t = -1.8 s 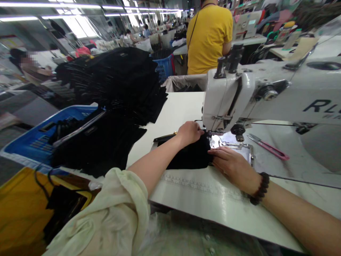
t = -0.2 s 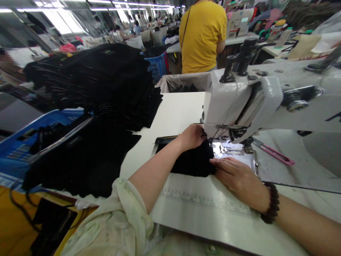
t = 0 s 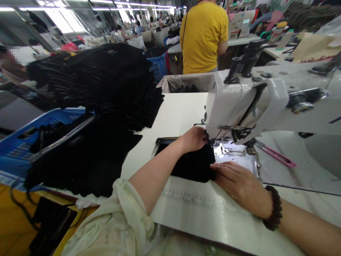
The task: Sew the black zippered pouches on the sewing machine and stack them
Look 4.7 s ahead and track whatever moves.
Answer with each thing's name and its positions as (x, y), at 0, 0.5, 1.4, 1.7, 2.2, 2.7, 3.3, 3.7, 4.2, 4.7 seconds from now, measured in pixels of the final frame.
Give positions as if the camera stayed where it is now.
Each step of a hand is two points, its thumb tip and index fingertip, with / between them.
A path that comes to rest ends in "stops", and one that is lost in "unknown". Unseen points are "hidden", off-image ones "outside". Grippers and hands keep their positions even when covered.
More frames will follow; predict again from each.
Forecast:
black zippered pouch: (188, 161) (187, 159) (183, 148) stops
left hand: (208, 140)/(209, 140) (208, 139)/(211, 140) (205, 155)/(211, 151) (212, 180)/(210, 157) (201, 150)/(204, 152) (201, 149)/(205, 151) (212, 172)/(215, 168) (214, 172)/(217, 169) (212, 174)/(216, 169) (209, 172)/(215, 167)
right hand: (218, 177)/(213, 178) (216, 175)/(212, 176) (218, 171)/(212, 168) (234, 181)/(221, 169) (220, 155)/(227, 154) (217, 171)/(217, 172) (221, 180)/(218, 180) (221, 181)/(219, 182) (224, 185)/(220, 182) (221, 181)/(216, 173)

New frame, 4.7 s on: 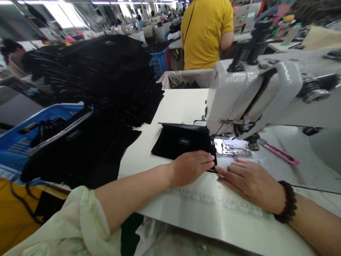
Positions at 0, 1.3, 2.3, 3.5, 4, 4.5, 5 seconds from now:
black zippered pouch: (184, 144) (184, 126) (192, 181) (195, 173) (196, 175) (196, 175) (196, 172)
left hand: (208, 169)/(215, 164) (209, 143)/(211, 144) (206, 178)/(202, 158) (207, 214)/(214, 205) (210, 226)/(218, 215) stops
right hand: (221, 178)/(216, 169) (217, 170)/(214, 158) (222, 179)/(218, 170) (226, 224)/(222, 212) (228, 251)/(221, 232) (231, 253)/(221, 235) (229, 241)/(219, 222)

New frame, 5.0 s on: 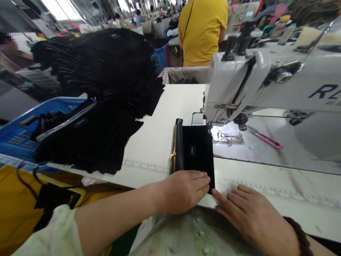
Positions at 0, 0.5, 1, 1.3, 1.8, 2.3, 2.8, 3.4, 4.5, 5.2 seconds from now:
black zippered pouch: (193, 155) (194, 141) (194, 129) (193, 122) (191, 116) (191, 115) (191, 115) (182, 149) stops
left hand: (205, 195)/(211, 187) (203, 171)/(208, 167) (201, 154)/(207, 151) (201, 146)/(206, 143) (203, 134)/(206, 133) (203, 133)/(206, 133) (202, 130)/(201, 127) (203, 171)/(207, 158) (214, 169)/(211, 142) (211, 165)/(210, 139)
right hand: (220, 206)/(212, 193) (216, 183)/(210, 171) (213, 159)/(210, 155) (212, 153)/(211, 145) (211, 153)/(210, 145) (211, 153)/(209, 145) (211, 154)/(209, 146) (221, 160)/(212, 156) (222, 154)/(213, 148) (220, 158)/(212, 154)

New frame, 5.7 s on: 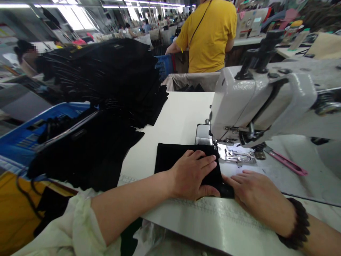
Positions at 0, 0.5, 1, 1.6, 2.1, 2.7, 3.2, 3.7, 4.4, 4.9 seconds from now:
black zippered pouch: (188, 169) (187, 162) (187, 161) (187, 151) (188, 142) (187, 141) (188, 141) (188, 137) (189, 136) (188, 139)
left hand: (221, 196)/(216, 163) (216, 199)/(215, 168) (212, 188)/(217, 179) (210, 173)/(215, 165) (209, 161)/(214, 160) (207, 156)/(214, 154) (205, 156)/(212, 157) (204, 152)/(209, 151) (204, 150)/(208, 151) (217, 151)/(216, 150)
right hand: (235, 182)/(225, 185) (236, 189)/(233, 183) (235, 191)/(224, 184) (230, 175)/(223, 171) (227, 162)/(226, 154) (227, 166)/(224, 160) (228, 164)/(223, 163) (226, 160)/(227, 160) (231, 164)/(230, 165) (228, 166)/(224, 165)

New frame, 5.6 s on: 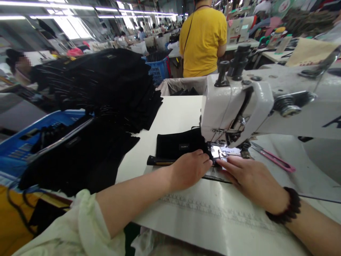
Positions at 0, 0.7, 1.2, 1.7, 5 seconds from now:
black zippered pouch: (181, 148) (181, 146) (182, 141) (182, 140) hidden
black zippered pouch: (79, 158) (79, 158) (79, 158) (79, 158) outside
left hand: (203, 167)/(209, 163) (201, 166)/(207, 163) (202, 159)/(207, 157) (201, 157)/(206, 155) outside
right hand: (222, 168)/(218, 162) (219, 166)/(213, 163) (221, 161)/(210, 156) (220, 160)/(210, 154) unknown

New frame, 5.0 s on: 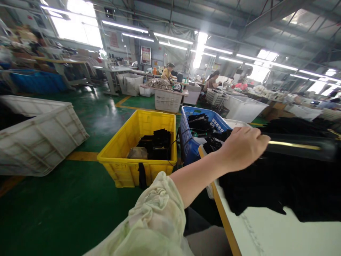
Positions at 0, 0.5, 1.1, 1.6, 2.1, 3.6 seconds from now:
black zippered pouch: (290, 162) outside hidden hidden hidden outside

